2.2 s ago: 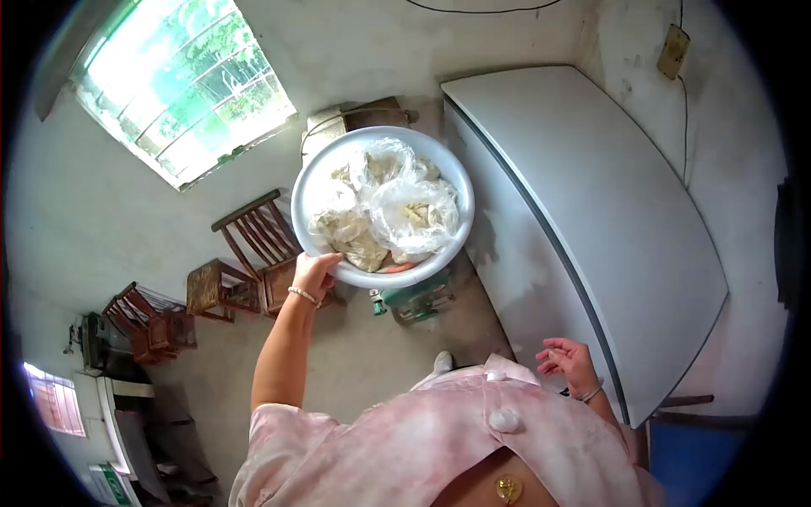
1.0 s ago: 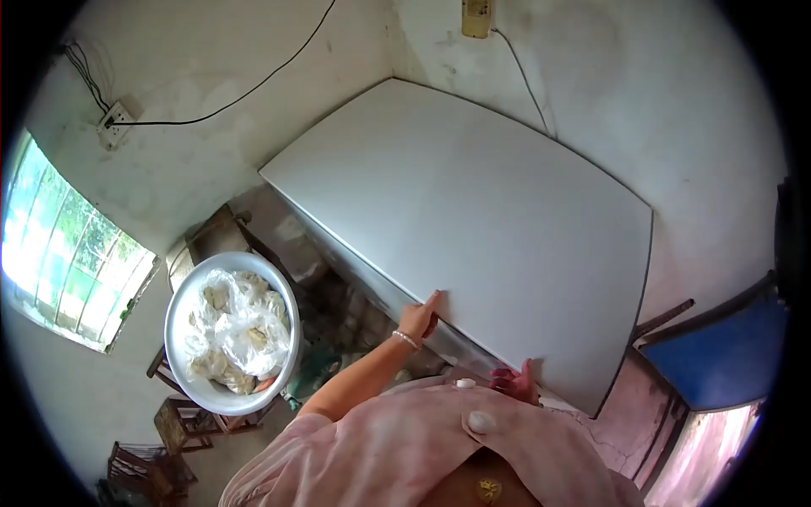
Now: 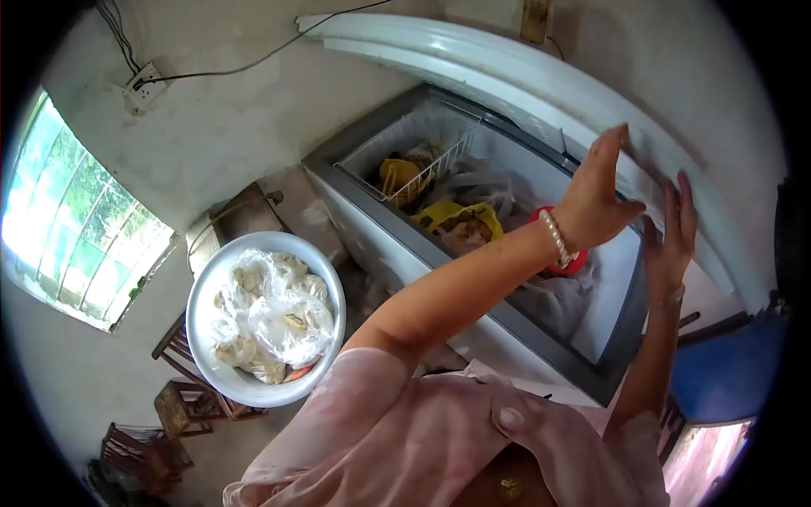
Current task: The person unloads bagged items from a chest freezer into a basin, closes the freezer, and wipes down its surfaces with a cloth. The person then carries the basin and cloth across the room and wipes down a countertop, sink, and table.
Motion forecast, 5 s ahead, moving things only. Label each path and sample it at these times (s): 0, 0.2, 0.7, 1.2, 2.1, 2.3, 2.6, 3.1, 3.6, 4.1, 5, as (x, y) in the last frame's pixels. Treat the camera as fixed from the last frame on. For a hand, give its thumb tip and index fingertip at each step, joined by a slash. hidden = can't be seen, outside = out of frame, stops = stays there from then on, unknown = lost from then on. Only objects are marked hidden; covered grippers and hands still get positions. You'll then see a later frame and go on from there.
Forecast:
chest freezer lid: (577, 101) (599, 106) (571, 98) (565, 115) (633, 149) stops
clear bag of pale food: hidden hidden hidden hidden (375, 287) (470, 296) (549, 274) (569, 221) (526, 210) (444, 156) (378, 186)
left hand: (637, 202)/(626, 134) (568, 294)/(574, 258) (283, 314)/(261, 282) (289, 330)/(276, 290) (350, 281)/(371, 271) (449, 296)/(468, 282) (440, 280)/(458, 247) (393, 315)/(394, 287) (358, 323)/(358, 293) (299, 342)/(292, 318) (251, 355)/(234, 331)
right hand: (660, 217)/(673, 177) (681, 158)/(686, 120) (679, 127)/(686, 103) (680, 145)/(680, 123) (377, 344)/(388, 249) (444, 305)/(439, 278) (557, 274)/(554, 268) (585, 219)/(587, 218) (542, 200)/(545, 200) (456, 131)/(458, 128) (417, 186)/(416, 182)

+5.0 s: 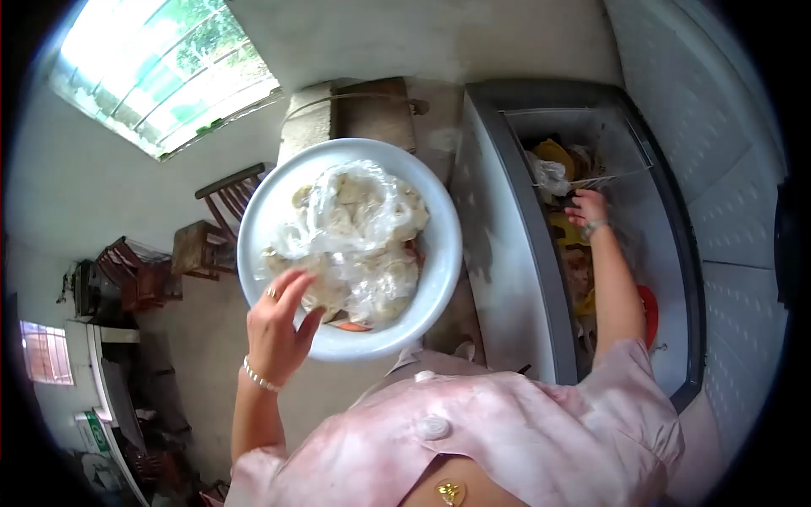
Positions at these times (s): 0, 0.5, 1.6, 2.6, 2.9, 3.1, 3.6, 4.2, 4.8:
clear bag of pale food: (361, 209) (370, 209) (560, 168) (550, 174) (543, 169) (543, 169) (543, 169) hidden hidden
clear bag of pale food: hidden hidden (316, 231) (316, 231) (316, 231) (303, 251) (305, 240) (573, 169) (545, 171)
left hand: (317, 312)/(311, 278) (322, 200)/(331, 191) (280, 239)/(285, 213) (284, 228)/(280, 203) (306, 264)/(283, 201) (274, 223)/(277, 219) (293, 226)/(300, 220) (258, 227)/(260, 199) (269, 248)/(270, 224)
right hand: (575, 198)/(575, 191) (462, 246)/(457, 228) (596, 139)/(587, 130) (568, 169)/(564, 169) (452, 203)/(441, 200) (375, 242)/(370, 237) (297, 271)/(288, 233) (584, 155)/(586, 145) (546, 145)/(545, 145)

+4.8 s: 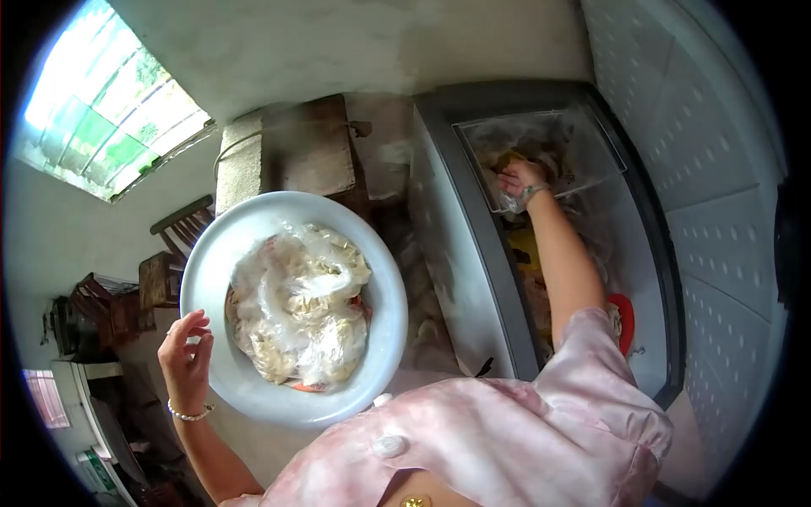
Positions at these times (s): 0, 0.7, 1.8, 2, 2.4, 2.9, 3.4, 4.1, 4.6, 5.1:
clear bag of pale food: (319, 257) (296, 266) (429, 307) (533, 215) (568, 171) (572, 177) (572, 177) (572, 177) (572, 177) hidden
clear bag of pale food: (266, 349) (266, 349) (266, 349) (266, 349) (266, 349) (266, 349) (248, 353) (499, 261) (571, 139) (570, 170)
left hand: (206, 336)/(201, 314) (271, 334)/(267, 322) (298, 309)/(300, 259) (250, 292)/(252, 262) (252, 316)/(253, 290) (233, 355)/(207, 302) (225, 341)/(222, 332) (206, 323)/(203, 302) (223, 318)/(222, 297) (235, 336)/(231, 309)
right hand: (508, 163)/(506, 161) (331, 275)/(326, 270) (463, 273)/(448, 265) (556, 190)/(556, 179) (580, 182)/(580, 182) (489, 241)/(481, 225) (283, 368)/(249, 301) (524, 259)/(515, 246) (597, 142)/(597, 141) (557, 183)/(552, 176)

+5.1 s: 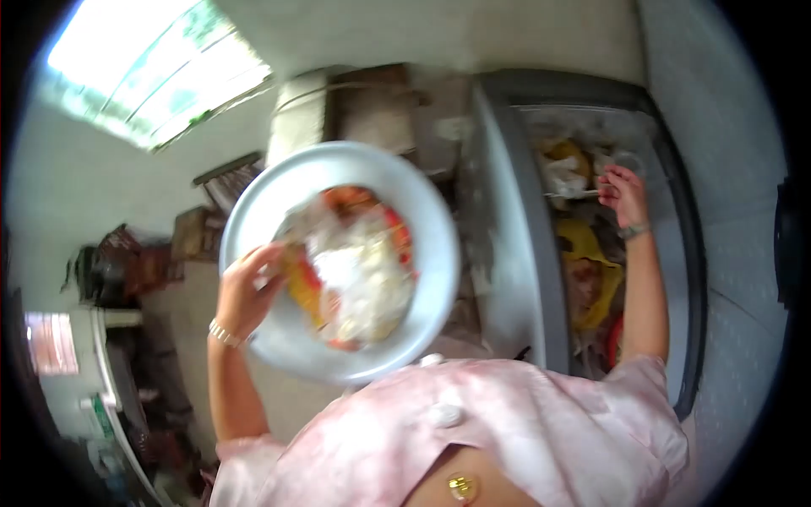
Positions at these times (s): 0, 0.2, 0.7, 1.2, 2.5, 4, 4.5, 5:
clear bag of pale food: (370, 302) (370, 302) (349, 314) (546, 316) (645, 338) (635, 339) stops
left hand: (280, 279)/(282, 250) (317, 302)/(313, 239) (324, 311)/(337, 308) (287, 276)/(295, 250) (355, 236)/(370, 214) (365, 259)/(384, 236) (324, 278)/(328, 233) (308, 233)/(311, 226)
right hand: (609, 174)/(605, 167) (485, 229)/(474, 211) (355, 334)/(343, 277) (543, 334)/(550, 293) (664, 346)/(665, 343) (617, 365)/(618, 361) (608, 327)/(609, 313) (538, 307)/(534, 287)

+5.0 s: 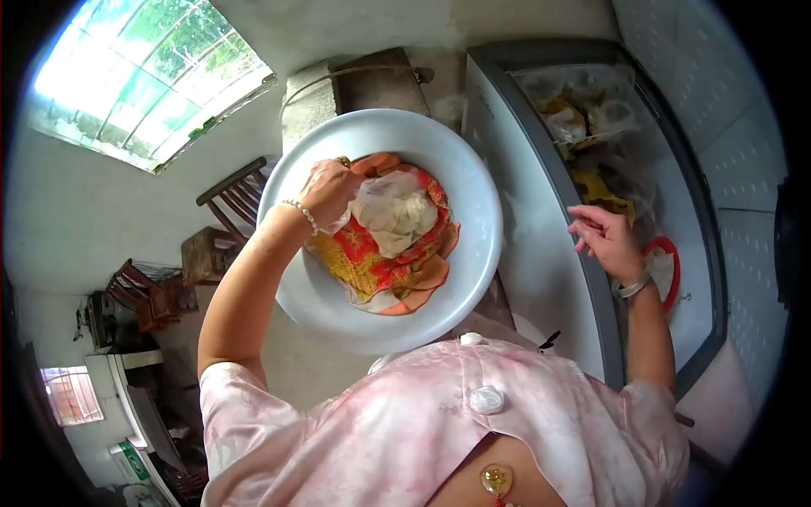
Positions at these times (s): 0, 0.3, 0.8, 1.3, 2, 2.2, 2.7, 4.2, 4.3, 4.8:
chest freezer lid: (722, 146) (722, 146) (722, 146) (722, 146) (722, 146) (722, 146) hidden (678, 187) (689, 181) (708, 142)
red and yellow cloth: (380, 260) (380, 260) (400, 236) (378, 228) (379, 227) (381, 227) (382, 227) (380, 229) (380, 231) (423, 35)
clear bag of pale food: (392, 212) (406, 217) (609, 267) (666, 279) (653, 286) (666, 280) stops
left hand: (344, 200)/(346, 193) (398, 197)/(398, 195) (413, 243)/(425, 199) (400, 248)/(406, 233) (407, 251)/(410, 237) (410, 252)/(411, 239) (412, 247)/(413, 235) (402, 245)/(403, 236) (409, 233)/(409, 225) outside
right hand: (581, 225)/(572, 209) (454, 231)/(457, 159) (662, 270)/(663, 266) (698, 271)/(698, 269) (681, 317)/(678, 315) (698, 291)/(703, 282) unknown

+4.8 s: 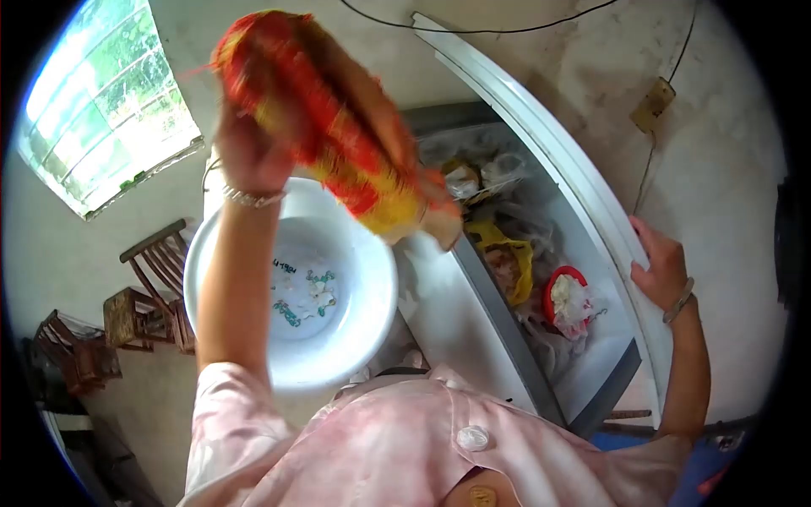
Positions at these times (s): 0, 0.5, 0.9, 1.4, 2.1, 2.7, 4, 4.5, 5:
chest freezer lid: (577, 171) (624, 162) (623, 147) (603, 160) (641, 186) (632, 184) (698, 269) (696, 268) (685, 247)
red and yellow cloth: (329, 120) (531, 97) (568, 138) (464, 62) (652, 270) (560, 117) (682, 304) (694, 350) (664, 318)
left hand: (224, 79)/(275, 43) (539, 71)/(550, 74) (587, 113)/(588, 110) (448, 29)/(456, 28) (676, 297)/(682, 288) (581, 118)/(578, 105) (684, 308)/(698, 303) (698, 365)/(711, 356) (674, 312)/(691, 303)
right hand: (641, 262)/(635, 218) (678, 230)/(674, 189) (683, 226)/(679, 186) (666, 243)/(661, 203) (696, 276)/(705, 244) (710, 304)/(723, 283) (725, 356)/(740, 337) (737, 352)/(745, 337) (738, 358)/(746, 345)

